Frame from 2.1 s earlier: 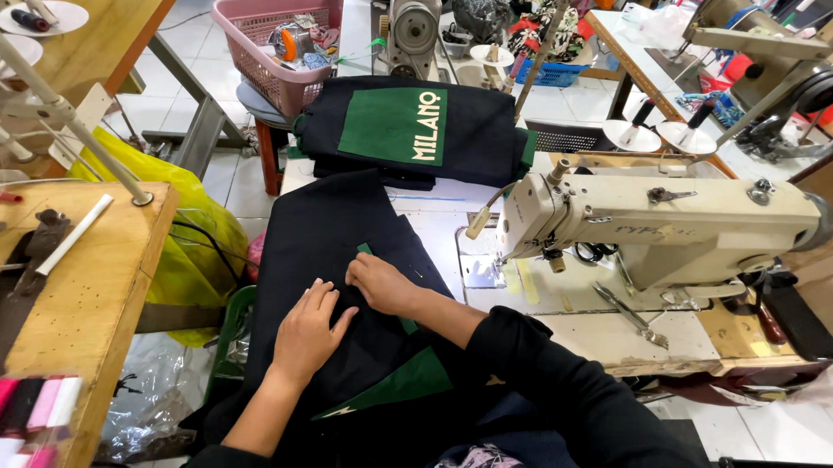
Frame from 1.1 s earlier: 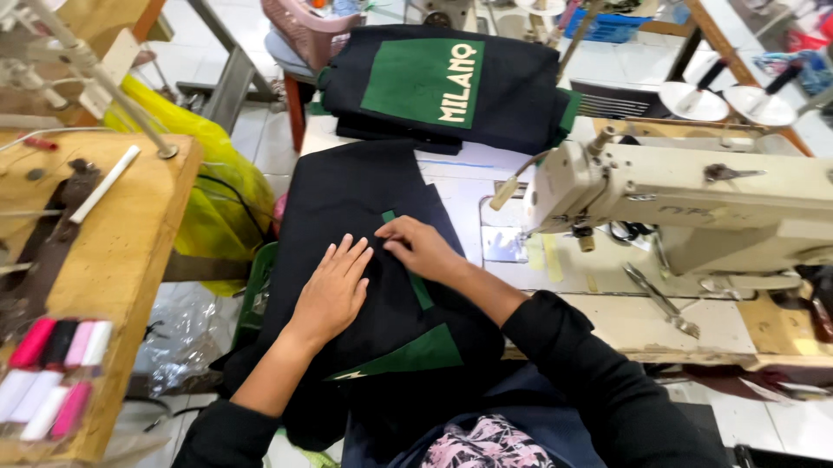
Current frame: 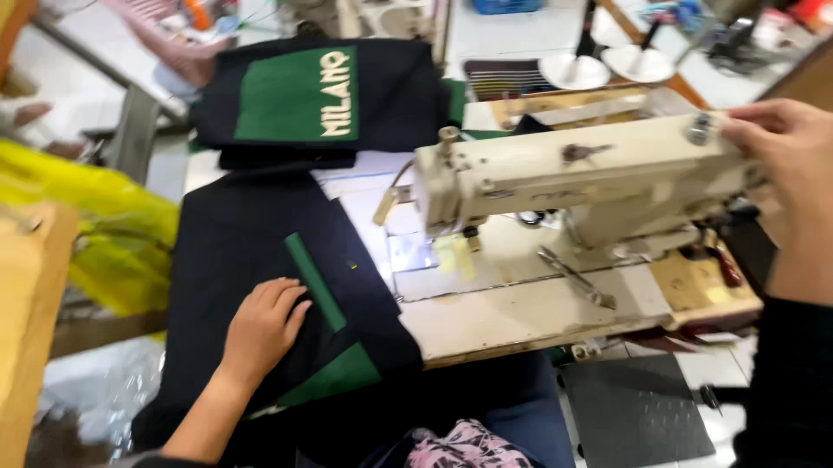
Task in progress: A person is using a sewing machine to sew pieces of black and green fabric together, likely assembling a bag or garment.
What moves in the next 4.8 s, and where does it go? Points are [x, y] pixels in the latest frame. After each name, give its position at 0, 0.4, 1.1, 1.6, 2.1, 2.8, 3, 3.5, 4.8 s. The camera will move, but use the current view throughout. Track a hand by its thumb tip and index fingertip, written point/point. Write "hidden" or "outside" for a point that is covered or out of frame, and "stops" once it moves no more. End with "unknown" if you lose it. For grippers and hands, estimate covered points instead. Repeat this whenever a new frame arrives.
black garment panel with green trim: [280, 286] [266, 301] [252, 310] [260, 306] [266, 299] [255, 315] [255, 310] [262, 305] [281, 298]
yellow-headed sewing pin: hidden hidden [298, 331] hidden hidden [282, 355] [288, 350] [227, 366] [227, 366]
left hand: [308, 304]/[305, 288] [303, 341]/[310, 318] [308, 340]/[295, 305] [278, 378]/[281, 358] [282, 381]/[280, 360] [287, 394]/[282, 366] [282, 386]/[274, 370] [278, 321]/[250, 288] [284, 312]/[275, 274]
right hand: [687, 123]/[691, 111] [575, 261]/[574, 250] [310, 322]/[308, 317] [313, 332]/[306, 335] [309, 327]/[306, 332] [296, 350]/[290, 344] [306, 342]/[302, 329] [315, 287]/[299, 269] [361, 222]/[364, 198]

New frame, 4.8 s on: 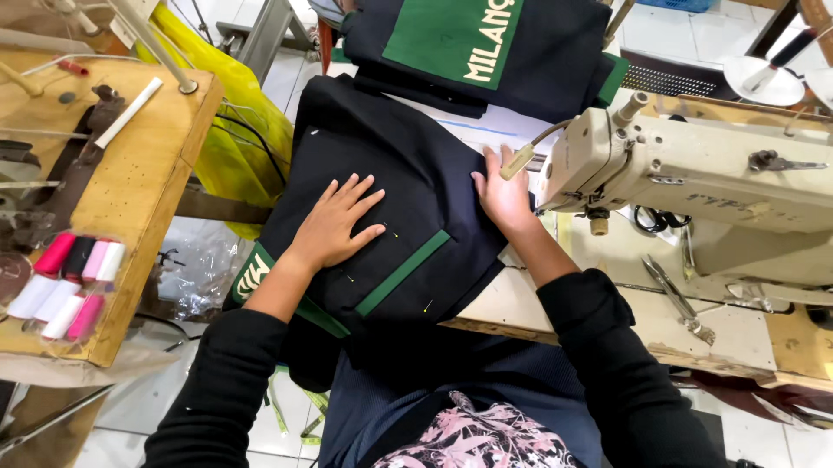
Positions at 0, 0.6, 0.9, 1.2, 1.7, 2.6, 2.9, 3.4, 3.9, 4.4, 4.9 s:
black garment panel with green trim: [380, 221] [382, 224] [374, 211] [369, 213] [362, 213] [368, 215] [368, 217] [365, 214] [371, 229] [370, 221] [379, 216]
yellow-headed sewing pin: [428, 306] [433, 277] [436, 261] [440, 239] [423, 251] [415, 250] [409, 251] [391, 252] [391, 252] [391, 252] hidden
left hand: [384, 234]/[384, 196] [424, 282]/[436, 246] [421, 253]/[426, 219] [425, 258]/[427, 237] [423, 311]/[417, 284] [434, 324]/[429, 292] [434, 325]/[429, 293] [376, 259]/[362, 222] [391, 276]/[412, 224] [438, 260]/[451, 234] [424, 238]/[437, 227]
right hand: [471, 174]/[482, 151] [427, 311]/[424, 306] [425, 284]/[425, 275] [445, 232]/[445, 225] [435, 249]/[436, 250] [437, 274]/[434, 276] [433, 280]/[429, 279] [458, 174]/[464, 149] [510, 252]/[516, 252] [458, 235]/[474, 235] [400, 301]/[411, 271]

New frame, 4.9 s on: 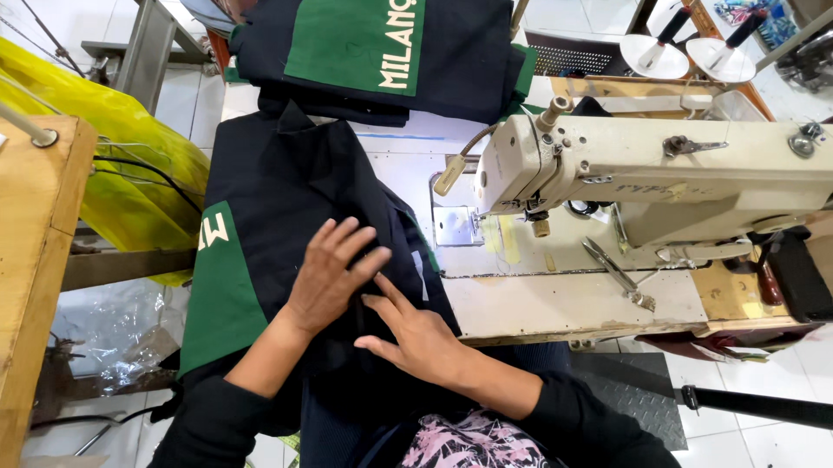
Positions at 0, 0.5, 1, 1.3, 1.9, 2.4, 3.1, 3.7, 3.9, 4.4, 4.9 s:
left hand: [373, 266]/[385, 254] [395, 287]/[390, 282] [384, 284]/[413, 273] [378, 296]/[411, 282] [381, 290]/[408, 282] [393, 285]/[411, 280] [381, 286]/[411, 280] [395, 284]/[408, 278] [385, 281]/[411, 276] [379, 286]/[409, 279] [376, 295]/[410, 278]
right hand: [360, 342]/[365, 304] [440, 295]/[439, 279] [436, 291]/[445, 283] [432, 300]/[440, 295] [428, 300]/[437, 283] [436, 302]/[436, 290] [428, 293]/[437, 281] [418, 305]/[413, 295] [438, 285]/[433, 274] [440, 288]/[436, 263] [424, 282]/[425, 269]

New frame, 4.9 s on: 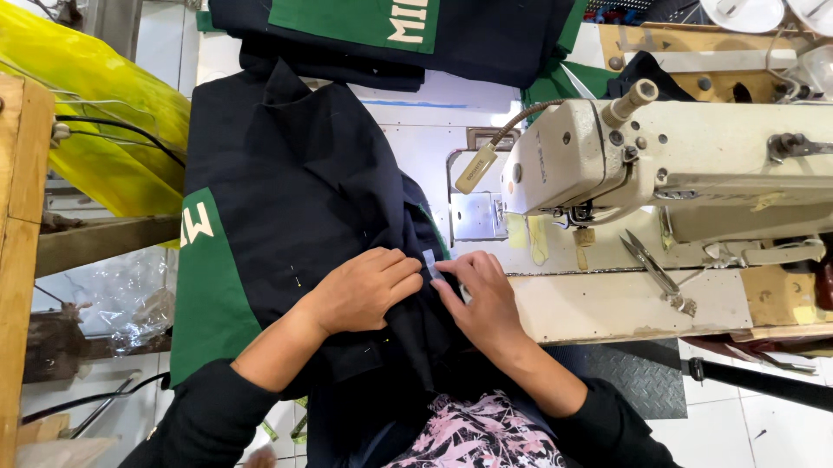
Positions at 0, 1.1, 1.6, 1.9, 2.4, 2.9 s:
black garment panel with green trim: [311, 241] [310, 240] [312, 243] [313, 244] [334, 226] [337, 235]
left hand: [382, 295]/[422, 278] [402, 284]/[426, 281] [404, 289]/[431, 282] [383, 302]/[429, 285] [405, 305]/[467, 264] [412, 325]/[474, 280]
right hand: [437, 281]/[439, 265] [451, 298]/[435, 281] [442, 286]/[436, 269] [444, 286]/[438, 267] [513, 276]/[508, 260] [522, 245]/[517, 248]

